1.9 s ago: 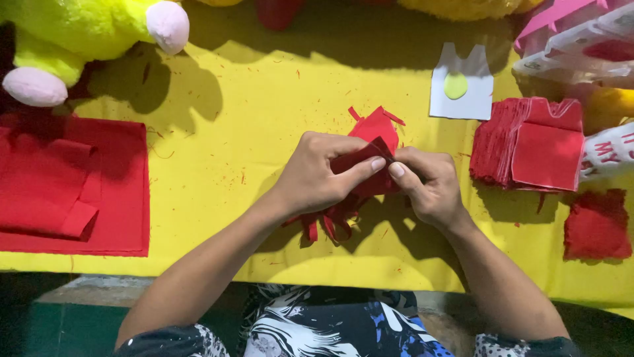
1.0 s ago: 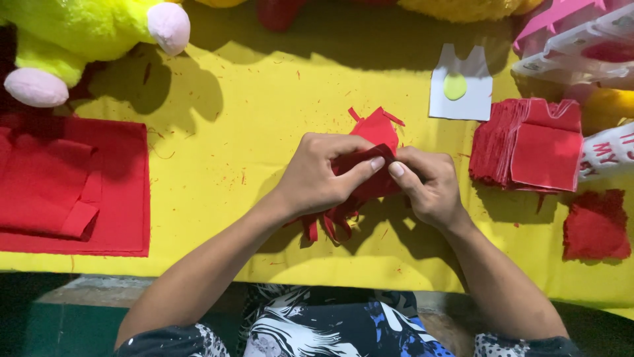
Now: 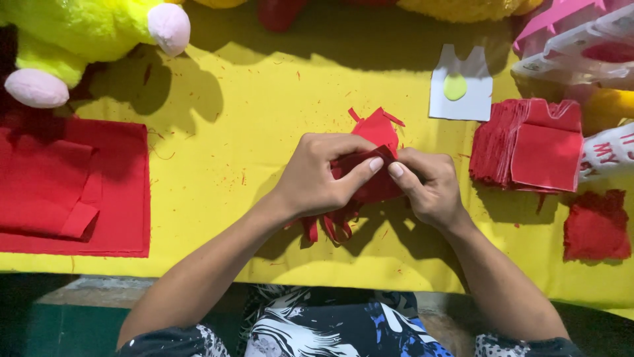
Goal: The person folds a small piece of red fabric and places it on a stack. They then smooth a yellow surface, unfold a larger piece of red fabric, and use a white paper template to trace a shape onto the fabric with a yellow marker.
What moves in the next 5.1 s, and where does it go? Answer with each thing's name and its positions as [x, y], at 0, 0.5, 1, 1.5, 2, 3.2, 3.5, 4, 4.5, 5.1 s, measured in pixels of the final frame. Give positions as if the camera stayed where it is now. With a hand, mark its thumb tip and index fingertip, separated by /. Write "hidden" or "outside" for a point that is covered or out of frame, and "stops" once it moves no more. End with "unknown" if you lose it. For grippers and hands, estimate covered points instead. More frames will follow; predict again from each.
small red vest-shaped fabric piece: [372, 177] [374, 178] [375, 179] [376, 180] [377, 181] [376, 183] [376, 183] [378, 175] [373, 167] [357, 192]
red and green thread snips: hidden hidden hidden hidden hidden hidden hidden [419, 151] [433, 143] [407, 163]
left hand: [378, 160]/[384, 159] [378, 157]/[386, 160] [380, 160]/[387, 163] [382, 163]/[388, 164] [378, 159]/[388, 154] [383, 163]/[393, 165] [382, 162]/[389, 165] [372, 138]/[385, 135] [370, 132]/[377, 131] [376, 156]/[385, 152]
right hand: [394, 164]/[384, 171] [395, 164]/[385, 173] [394, 163]/[384, 171] [394, 163]/[381, 170] [394, 162]/[383, 170] [394, 164]/[385, 172] [396, 159]/[384, 162] [407, 165]/[393, 127] [431, 147]/[409, 140] [390, 165]/[378, 138]

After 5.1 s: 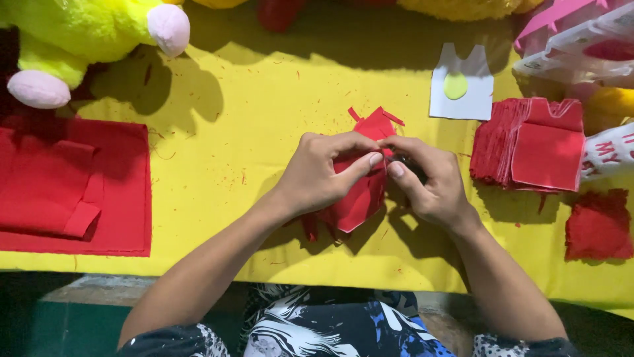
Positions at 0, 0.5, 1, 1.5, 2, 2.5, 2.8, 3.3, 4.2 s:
small red vest-shaped fabric piece: [357, 192] [350, 198] [350, 198] [349, 195] [351, 194] [350, 194] [350, 194] [364, 176] [363, 183]
red and green thread snips: [406, 163] [403, 167] [402, 168] [411, 164] [402, 170] [401, 171] [403, 170] [423, 161] [442, 154]
left hand: [375, 156]/[384, 152] [375, 164]/[385, 160] [372, 163]/[383, 161] [374, 159]/[384, 155] [372, 165]/[383, 162] [377, 165]/[382, 164] [376, 166]/[383, 165] [372, 146]/[383, 140] [379, 170]/[384, 156]
right hand: [390, 165]/[378, 139] [383, 164]/[375, 150] [382, 163]/[375, 154] [394, 154]/[382, 137] [386, 166]/[381, 153] [386, 165]/[382, 157] [389, 164]/[380, 159] [398, 168]/[387, 151] [404, 145]/[403, 139]

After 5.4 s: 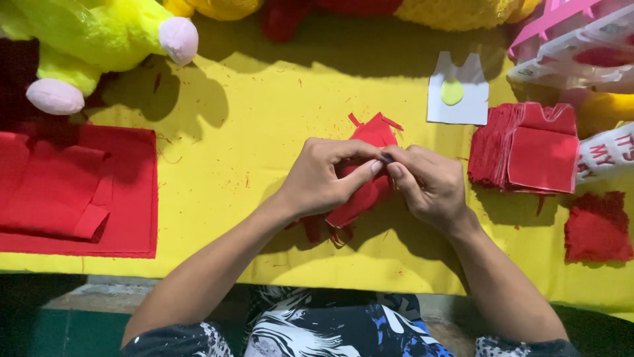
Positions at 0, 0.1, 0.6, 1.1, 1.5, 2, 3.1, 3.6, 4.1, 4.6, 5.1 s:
red and green thread snips: [399, 167] [399, 167] [400, 168] [400, 170] [400, 171] [406, 170] [395, 179] [401, 175] [404, 172] [403, 170] [406, 166]
left hand: [378, 164]/[388, 160] [378, 164]/[388, 160] [378, 162]/[390, 159] [379, 163]/[390, 158] [378, 163]/[389, 160] [376, 167]/[388, 164] [376, 174]/[381, 171] [374, 172]/[381, 170] [381, 162]/[392, 159] stops
right hand: [393, 163]/[381, 150] [392, 165]/[381, 151] [395, 164]/[382, 152] [393, 164]/[382, 152] [392, 165]/[384, 156] [393, 163]/[383, 155] [385, 174]/[379, 166] [392, 168]/[381, 160] [395, 165]/[384, 154] [397, 164]/[385, 154] [400, 160]/[386, 158]

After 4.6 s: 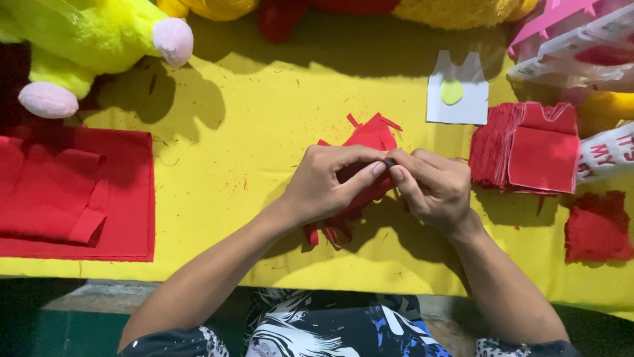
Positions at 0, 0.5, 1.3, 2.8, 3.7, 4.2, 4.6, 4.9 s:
small red vest-shaped fabric piece: [361, 192] [362, 191] [359, 165] [417, 198] [561, 151] [558, 155] [555, 155] [548, 155]
red and green thread snips: [402, 172] [405, 168] hidden hidden [422, 174] stops
left hand: [379, 164]/[391, 159] [380, 165]/[393, 160] [365, 133]/[361, 111] [405, 182]/[404, 159] [561, 119]/[558, 112] [569, 125]/[552, 112] [572, 128]/[540, 109] [559, 126]/[530, 115]
right hand: [395, 166]/[384, 156] [399, 163]/[385, 160] [385, 157]/[392, 143] [431, 191]/[447, 137] [589, 166]/[600, 153] [598, 175]/[592, 160] [567, 213]/[553, 209] [522, 198]/[520, 199]

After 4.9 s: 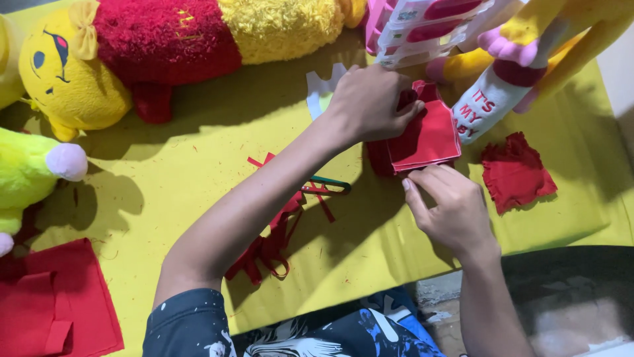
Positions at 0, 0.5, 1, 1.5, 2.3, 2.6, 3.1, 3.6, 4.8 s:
red and green thread snips: [324, 186] [324, 186] [324, 186] [310, 182] [334, 164] [339, 175] stops
bunch of red fabric scraps: [272, 224] [272, 224] [272, 224] [276, 216] [273, 210] [272, 208] [269, 209] [271, 225] [238, 228]
left hand: [420, 104]/[396, 102] [444, 118]/[396, 114] [413, 92]/[396, 71] [277, 190]/[270, 166] [244, 261]/[239, 229] [252, 230]/[244, 223] [261, 242]/[238, 177] [268, 280]/[254, 221] [219, 238]/[215, 230]
right hand: [408, 181]/[408, 181] [416, 183]/[416, 178] [387, 205]/[391, 209] [320, 200]/[312, 189] [321, 199]/[313, 173] [281, 203]/[267, 178] [277, 198]/[261, 166] [281, 241]/[267, 221] [223, 239]/[198, 229]

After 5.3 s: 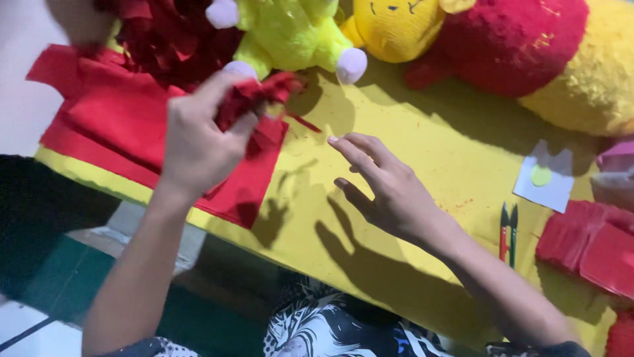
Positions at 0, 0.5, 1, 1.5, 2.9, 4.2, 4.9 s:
bunch of red fabric scraps: [254, 101] outside [169, 37] [169, 37] hidden hidden hidden
thin red fabric strip: hidden hidden hidden [434, 220] [409, 167] [377, 135] [377, 135]
left hand: [257, 119]/[263, 91] outside [192, 8]/outside [390, 190]/[401, 175] [450, 244]/[466, 192] [455, 305]/[480, 263] [478, 312]/[493, 276]
right hand: [343, 178]/[332, 140] [316, 181]/[299, 141] [327, 180]/[307, 143] [411, 207]/[414, 176] [491, 273]/[500, 242] [501, 278]/[510, 247] [516, 279]/[522, 252]

